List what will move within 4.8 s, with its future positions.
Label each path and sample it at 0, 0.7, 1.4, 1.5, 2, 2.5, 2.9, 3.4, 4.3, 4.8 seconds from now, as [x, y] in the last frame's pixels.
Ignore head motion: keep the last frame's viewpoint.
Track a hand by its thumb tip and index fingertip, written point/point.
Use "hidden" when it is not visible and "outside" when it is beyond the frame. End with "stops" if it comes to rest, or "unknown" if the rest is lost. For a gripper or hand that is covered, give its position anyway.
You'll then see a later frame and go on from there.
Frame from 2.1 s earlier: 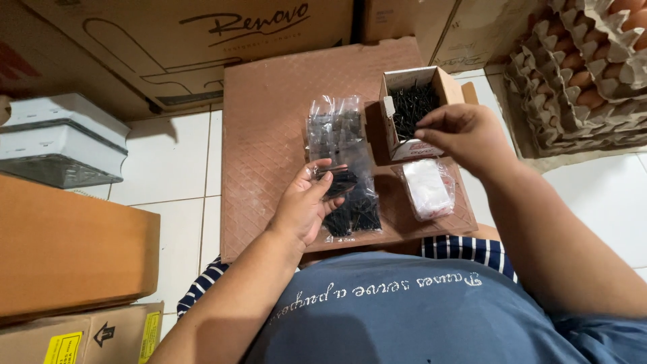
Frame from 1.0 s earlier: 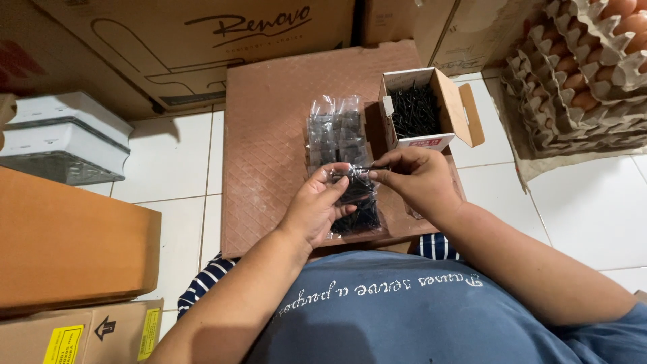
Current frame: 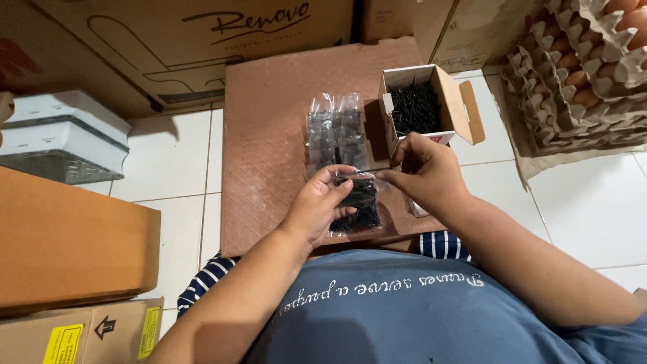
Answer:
small clear plastic bag for black nails: [355, 186] [354, 182] [363, 179] [363, 183] [354, 177] [354, 177] [353, 187] [316, 163] [301, 120] [304, 119]
left hand: [351, 183]/[350, 169] [353, 181]/[351, 167] [358, 192]/[354, 172] [365, 199]/[359, 175] [357, 188]/[353, 176] [355, 183]/[349, 171] [360, 197]/[356, 179] [321, 173]/[319, 161] [299, 120]/[296, 115] [304, 122]/[295, 115]
right hand: [379, 177]/[391, 163] [371, 176]/[380, 170] [377, 169]/[372, 161] [370, 168]/[367, 160] [363, 191]/[362, 175] [359, 187]/[358, 176] [362, 188]/[363, 183] [390, 167]/[388, 144] [420, 151]/[417, 145] [420, 147]/[420, 143]

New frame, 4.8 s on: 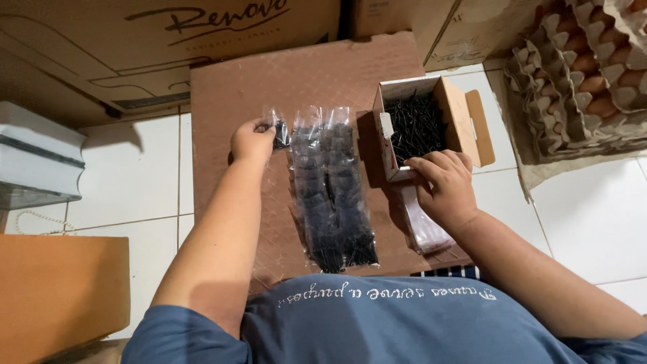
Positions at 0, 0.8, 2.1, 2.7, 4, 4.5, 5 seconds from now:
small clear plastic bag for black nails: [277, 130] [247, 146] stops
small clear plastic bag for black nails: hidden [415, 213] [397, 192] [392, 175] [328, 246] [319, 237] [321, 250]
left hand: [278, 132]/[268, 122] [278, 189]/[275, 175] [297, 228]/[297, 212] [305, 231]/[309, 211] [323, 250]/[327, 245] [307, 263]/[304, 219] [334, 266]/[336, 233]
right hand: [409, 170]/[409, 166] [422, 214]/[416, 204] [404, 187]/[402, 179] [406, 177]/[404, 168] [336, 252]/[337, 244] [345, 238]/[343, 236] [335, 257]/[325, 255]

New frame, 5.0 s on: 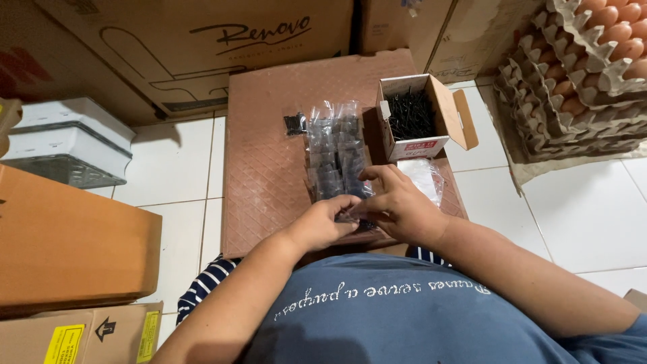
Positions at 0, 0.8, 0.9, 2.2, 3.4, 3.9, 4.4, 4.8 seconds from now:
small clear plastic bag for black nails: [351, 212] [349, 207] [348, 206] [342, 192] [341, 199] [353, 200] [358, 199] [358, 202]
pinch of black nails: hidden hidden hidden hidden [389, 160] [364, 186] [363, 194] [365, 202]
left hand: [361, 227]/[363, 203] [354, 226]/[357, 203] [352, 221]/[354, 200] [343, 212]/[342, 196] [349, 215]/[348, 192] [353, 213]/[353, 192] [351, 197]/[363, 187] [353, 198]/[362, 190]
right hand: [364, 214]/[355, 211] [358, 220]/[350, 217] [359, 218]/[352, 214] [413, 134]/[419, 124] [392, 158]/[389, 151] [367, 192]/[366, 183] [364, 202]/[359, 195] [370, 207]/[365, 202]

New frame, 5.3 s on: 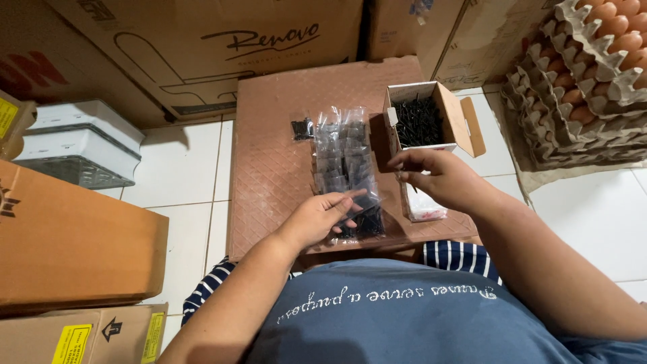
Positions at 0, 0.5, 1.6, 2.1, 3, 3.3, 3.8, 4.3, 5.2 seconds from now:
small clear plastic bag for black nails: [356, 201] [358, 199] [363, 200] [361, 204] [357, 196] [347, 194] [352, 186] stops
pinch of black nails: [396, 171] [390, 178] [373, 190] [362, 212] [357, 201] [345, 199] [347, 198] stops
left hand: [350, 196]/[362, 202] [349, 194]/[358, 184] [352, 190]/[364, 183] [355, 194]/[366, 185] [343, 190]/[352, 184] [334, 186]/[343, 182] [332, 190]/[339, 186] stops
right hand: [401, 176]/[388, 161] [395, 176]/[401, 162] [377, 187]/[377, 199] [371, 217]/[368, 209] [375, 193]/[373, 189] [416, 135]/[417, 129] [407, 138]/[405, 130] [412, 137]/[412, 133] [430, 134]/[430, 125]

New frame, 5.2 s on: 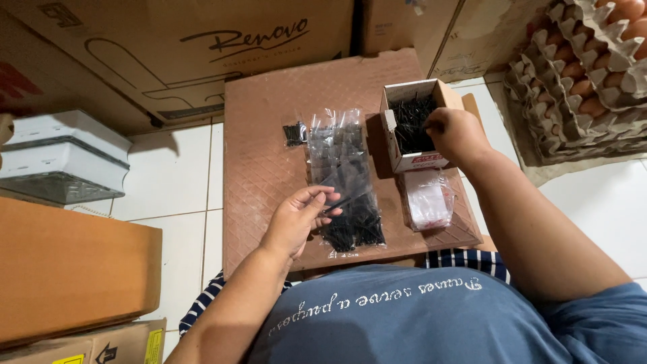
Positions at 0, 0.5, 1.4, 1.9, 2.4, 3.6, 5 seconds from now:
small clear plastic bag for black nails: [347, 190] [348, 197] [355, 208] [352, 199] [356, 208] [358, 212] [354, 205]
pinch of black nails: [425, 128] [400, 160] [366, 198] [407, 177] [369, 207] [368, 210] hidden
left hand: [323, 193]/[331, 188] [328, 197]/[335, 190] [346, 205]/[353, 198] [334, 199]/[341, 191] [349, 203]/[356, 194] [350, 205]/[358, 197] [342, 201]/[345, 186]
right hand: [428, 130]/[428, 120] [399, 166]/[400, 153] [375, 206]/[372, 196] [417, 182]/[414, 173] [381, 209]/[378, 202] [374, 210]/[374, 202] [374, 213]/[375, 206]

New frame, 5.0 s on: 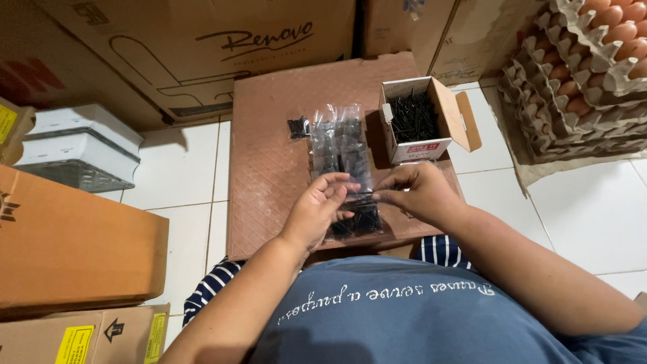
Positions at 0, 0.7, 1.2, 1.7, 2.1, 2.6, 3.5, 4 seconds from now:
small clear plastic bag for black nails: [356, 191] [353, 192] [348, 182] [346, 181] [345, 180] [345, 179] [346, 184] [350, 186]
pinch of black nails: hidden hidden hidden hidden hidden [418, 133] [410, 156] [381, 177]
left hand: [345, 187]/[347, 174] [342, 185]/[348, 178] [325, 180]/[329, 175] [324, 180]/[326, 175] [324, 179]/[327, 175] [324, 179]/[327, 174] [324, 182]/[329, 176] [331, 186]/[336, 178]
right hand: [374, 198]/[375, 192] [378, 187]/[377, 179] [423, 125]/[420, 117] [412, 140]/[413, 138] [409, 143]/[417, 137] [420, 136]/[418, 132] [419, 163]/[420, 154] [388, 182]/[389, 170]

